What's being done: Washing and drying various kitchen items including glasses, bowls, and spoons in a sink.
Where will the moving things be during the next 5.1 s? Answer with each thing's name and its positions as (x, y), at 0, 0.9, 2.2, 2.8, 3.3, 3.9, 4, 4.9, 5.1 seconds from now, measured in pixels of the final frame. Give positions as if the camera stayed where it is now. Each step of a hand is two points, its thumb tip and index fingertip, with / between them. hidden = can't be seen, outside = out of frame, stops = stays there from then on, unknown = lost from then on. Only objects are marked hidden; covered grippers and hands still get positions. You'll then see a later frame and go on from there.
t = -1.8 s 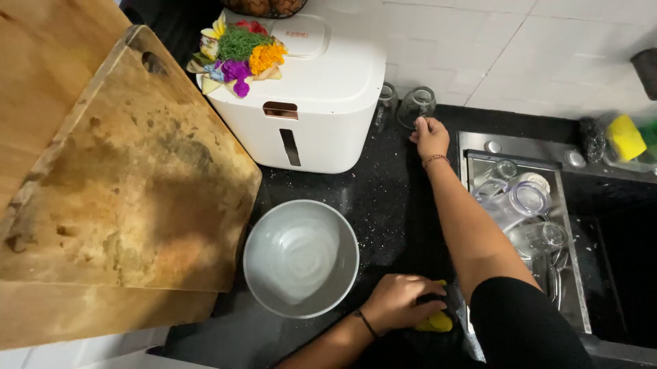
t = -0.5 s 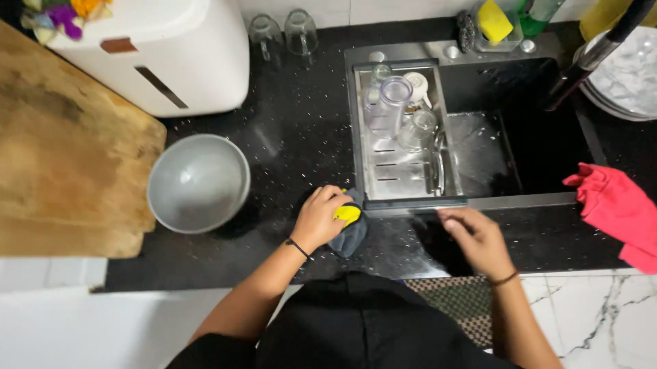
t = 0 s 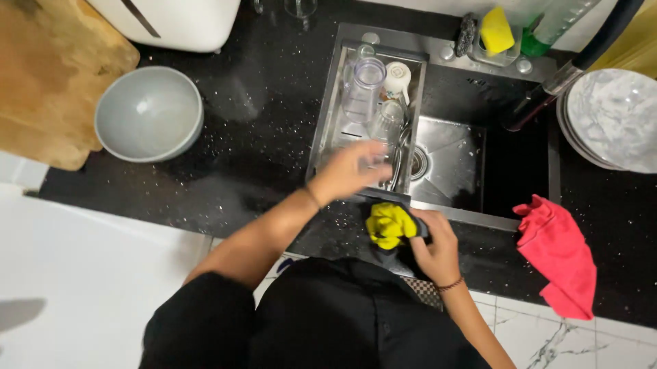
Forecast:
yellow and grey cloth: (392, 227) (409, 228) (324, 151) (293, 161) (352, 187) (356, 174) (351, 169) (353, 164) (350, 151)
clear drinking glass: (387, 121) (391, 117) (308, 129) (294, 148) (343, 157) (348, 145) (350, 150) (344, 142) (350, 147)
left hand: (387, 173)/(385, 149) (390, 133)/(391, 99) (297, 129)/(307, 107) (292, 134)/(298, 131) (337, 148)/(347, 130) (344, 133)/(350, 121) (343, 130)/(348, 126) (346, 138)/(352, 125) (343, 122)/(348, 123)
right hand: (414, 234)/(414, 212) (436, 244)/(427, 218) (325, 170)/(338, 148) (285, 179)/(284, 142) (349, 188)/(354, 149) (352, 179)/(354, 143) (347, 177)/(353, 143) (348, 181)/(352, 152) (345, 169)/(347, 148)

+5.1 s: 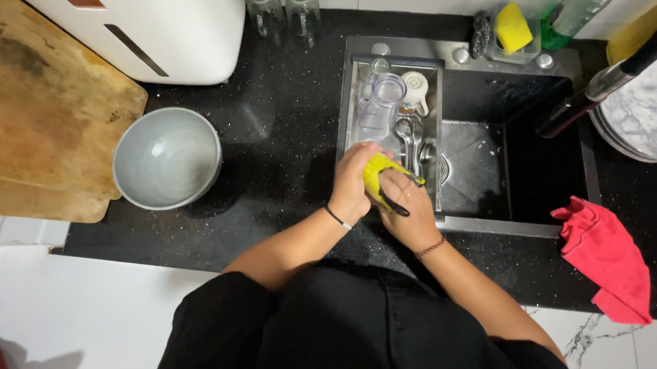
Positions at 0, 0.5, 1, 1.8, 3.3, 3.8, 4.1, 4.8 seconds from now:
yellow and grey cloth: (383, 179) (381, 182) (383, 183) (397, 189) (454, 175) (389, 201) (348, 198) (365, 196)
clear drinking glass: (382, 174) (381, 177) (383, 177) (385, 177) (381, 179) (356, 168) (346, 168) (355, 174)
left hand: (374, 150)/(377, 148) (374, 152)/(378, 150) (381, 153)/(385, 155) (386, 170)/(386, 156) (377, 203)/(397, 154) (346, 159)/(346, 135) (344, 159)/(345, 140) (337, 155)/(352, 140)
right hand: (379, 198)/(380, 177) (384, 203)/(382, 180) (385, 205)/(385, 184) (395, 212)/(388, 195) (482, 181)/(481, 162) (408, 191)/(423, 174) (334, 174)/(347, 141) (372, 147)/(379, 117)

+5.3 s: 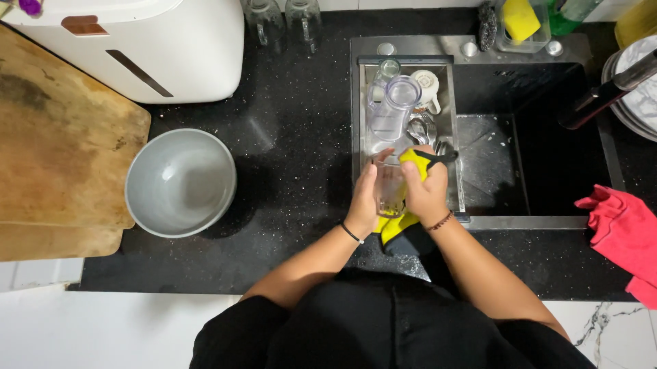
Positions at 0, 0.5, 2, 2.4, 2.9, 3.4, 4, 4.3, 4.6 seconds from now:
yellow and grey cloth: (404, 205) (408, 205) (414, 205) (410, 199) (386, 198) (388, 206) (309, 214) (316, 225) (325, 201)
clear drinking glass: (390, 187) (387, 190) (392, 197) (391, 195) (368, 177) (341, 173) (291, 217) (297, 228) (299, 209)
left hand: (370, 165)/(391, 151) (364, 161)/(395, 157) (381, 174)/(402, 171) (395, 183)/(394, 162) (352, 159)/(374, 159) (319, 154)/(347, 151) (310, 237)/(287, 173) (308, 254)/(329, 199) (313, 235)/(313, 176)
right hand: (405, 164)/(403, 158) (406, 161)/(405, 153) (412, 165)/(409, 160) (423, 154)/(401, 149) (357, 216)/(353, 202) (404, 206)/(385, 187) (328, 228)/(327, 214) (310, 257)/(316, 227) (342, 197)/(329, 200)

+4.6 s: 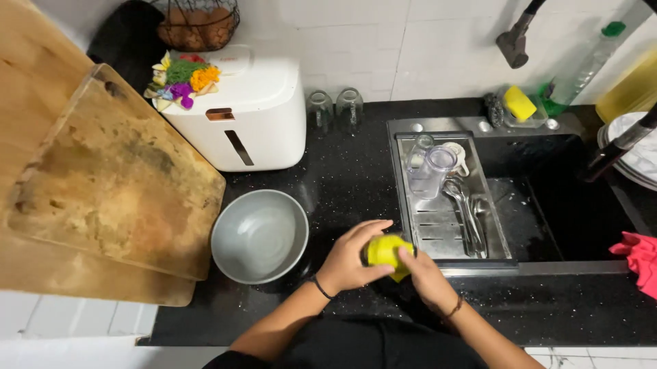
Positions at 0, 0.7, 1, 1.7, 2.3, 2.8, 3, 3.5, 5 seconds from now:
yellow and grey cloth: (388, 253) (387, 249) (392, 251) (391, 244) (415, 240) (350, 302) (375, 285) stops
clear drinking glass: (382, 252) (386, 243) (391, 247) (372, 210) (388, 239) (351, 219) (345, 223) (379, 204) (375, 100)
left hand: (396, 275)/(394, 223) (383, 237)/(380, 223) (377, 226)/(379, 235) (362, 200)/(371, 202) (396, 239)/(383, 210) (344, 226)/(326, 193) (339, 232)/(320, 199) (344, 235)/(329, 199) (385, 240)/(385, 219)
right hand: (403, 249)/(388, 255) (385, 265)/(380, 255) (389, 270)/(402, 250) (402, 265)/(407, 237) (403, 251)/(396, 231) (353, 290)/(354, 281) (381, 276)/(379, 247) (388, 216)/(390, 190) (367, 102)/(377, 78)

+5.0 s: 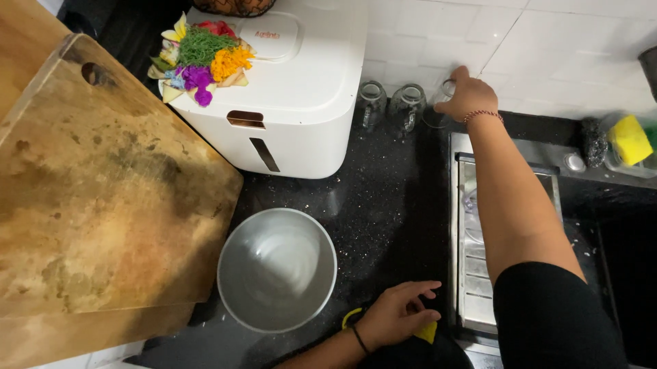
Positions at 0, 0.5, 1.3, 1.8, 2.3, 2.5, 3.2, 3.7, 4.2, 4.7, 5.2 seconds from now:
yellow and grey cloth: (411, 333) (411, 333) (411, 333) (411, 333) (411, 333) (411, 333) outside (581, 320) outside (593, 317) outside
clear purple-tinted plastic jug: (471, 205) (471, 205) (501, 209) (530, 236) (430, 306) (421, 294) (447, 294) (512, 286) (527, 272) (532, 284) (487, 244)
left hand: (436, 318)/(438, 285) (436, 320)/(438, 287) (441, 327)/(446, 302) (451, 347)/(445, 308) outside/(421, 339) outside/(401, 325) outside outside/(639, 355) (643, 366)/(655, 325) outside (500, 267)/(510, 256)
right hand: (436, 111)/(457, 80) (468, 101)/(490, 79) (502, 238)/(531, 202) (538, 300)/(612, 255) outside outside outside outside outside outside outside

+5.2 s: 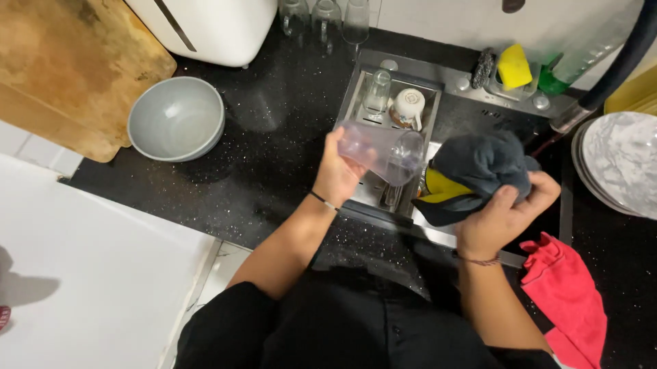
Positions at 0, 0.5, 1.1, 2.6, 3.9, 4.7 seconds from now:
yellow and grey cloth: (474, 176) (393, 171) (379, 154) (378, 167) (382, 170) (378, 164)
clear purple-tinted plastic jug: (380, 152) (383, 164) (371, 154) (380, 168) (382, 173) (382, 156)
left hand: (337, 128)/(354, 127) (355, 143)/(364, 127) (334, 133)/(352, 124) (347, 139)/(361, 136) (354, 138)/(370, 139) (345, 142)/(361, 124)
right hand: (506, 180)/(514, 176) (364, 207)/(368, 162) (367, 188)/(376, 155) (373, 194)/(385, 158) (374, 199)/(375, 175) (380, 185)/(377, 170)

